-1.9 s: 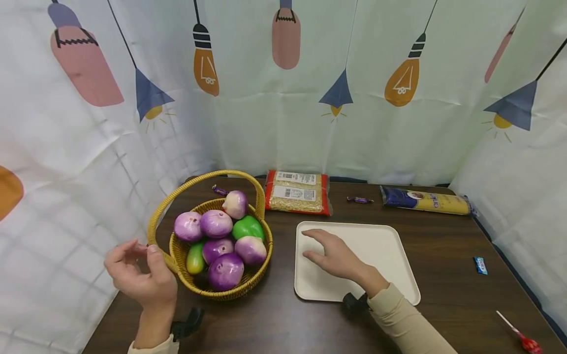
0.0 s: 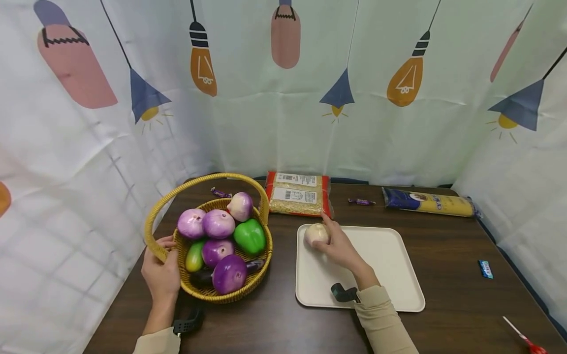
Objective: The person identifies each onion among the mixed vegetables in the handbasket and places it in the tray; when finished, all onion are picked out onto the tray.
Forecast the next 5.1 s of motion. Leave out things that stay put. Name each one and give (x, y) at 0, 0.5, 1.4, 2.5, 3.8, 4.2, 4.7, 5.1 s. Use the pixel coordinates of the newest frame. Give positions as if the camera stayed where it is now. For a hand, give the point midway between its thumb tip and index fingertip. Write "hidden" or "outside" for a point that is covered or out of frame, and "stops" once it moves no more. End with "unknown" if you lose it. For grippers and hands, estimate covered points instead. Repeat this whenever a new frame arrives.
white and purple onion: (229, 274) (229, 274) (229, 274) (243, 260) (350, 237) (345, 236) stops
right hand: (309, 231) (300, 235) (254, 247) (231, 264) (340, 237) (339, 236) (341, 232) (313, 225)

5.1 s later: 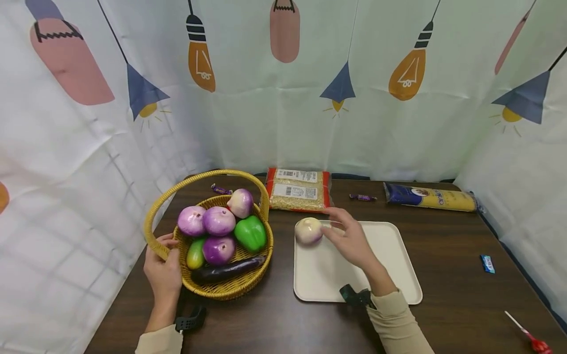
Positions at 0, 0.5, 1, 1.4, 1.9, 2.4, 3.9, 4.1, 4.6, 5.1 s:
purple onion: (219, 220) (219, 220) (217, 221) (212, 229) (203, 236) (243, 241) (388, 224) (387, 229) stops
right hand: (313, 222) (228, 230) (202, 223) (201, 230) (190, 238) (228, 243) (380, 223) (377, 227) (377, 228) (380, 230)

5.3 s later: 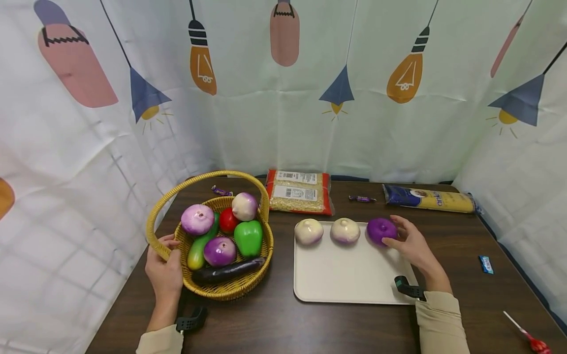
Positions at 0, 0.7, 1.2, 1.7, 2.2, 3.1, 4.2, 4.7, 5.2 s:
white and purple onion: (245, 206) (245, 206) (241, 204) (239, 206) (219, 224) (232, 229) (325, 262) (314, 267) (310, 268)
right hand: (381, 228) (245, 234) (214, 201) (218, 207) (207, 224) (220, 228) (315, 265) (307, 271) (302, 272)

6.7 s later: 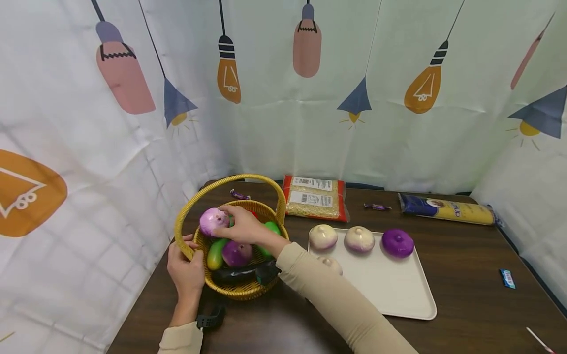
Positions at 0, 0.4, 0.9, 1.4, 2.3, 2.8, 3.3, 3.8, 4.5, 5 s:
purple onion: (214, 222) (213, 222) (216, 223) (260, 233) (365, 263) (372, 266) (367, 268) stops
right hand: (204, 222) (198, 219) (199, 223) (245, 233) (358, 261) (367, 270) (363, 271) (366, 255) (244, 253) (222, 248)

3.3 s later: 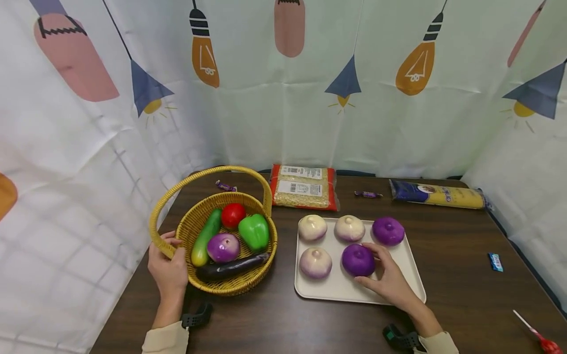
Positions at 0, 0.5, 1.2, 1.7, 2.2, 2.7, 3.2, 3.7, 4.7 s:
white and purple onion: (223, 248) (223, 248) (223, 248) (221, 247) (215, 250) (222, 249) (219, 247) (236, 233) (361, 232)
right hand: (353, 264) (357, 248) (227, 252) (205, 247) (199, 253) (205, 251) (202, 249) (219, 236) (353, 232)

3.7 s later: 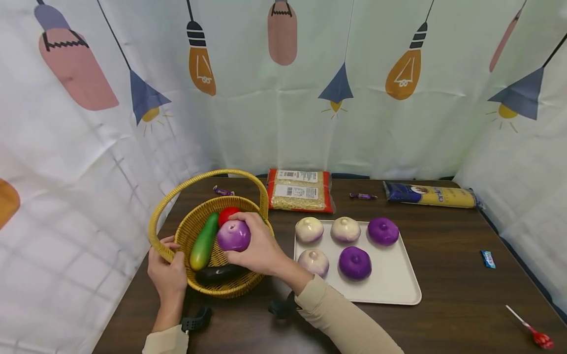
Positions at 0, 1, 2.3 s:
white and purple onion: (234, 236) (356, 232) (400, 263)
right hand: (217, 238) (347, 232) (396, 262)

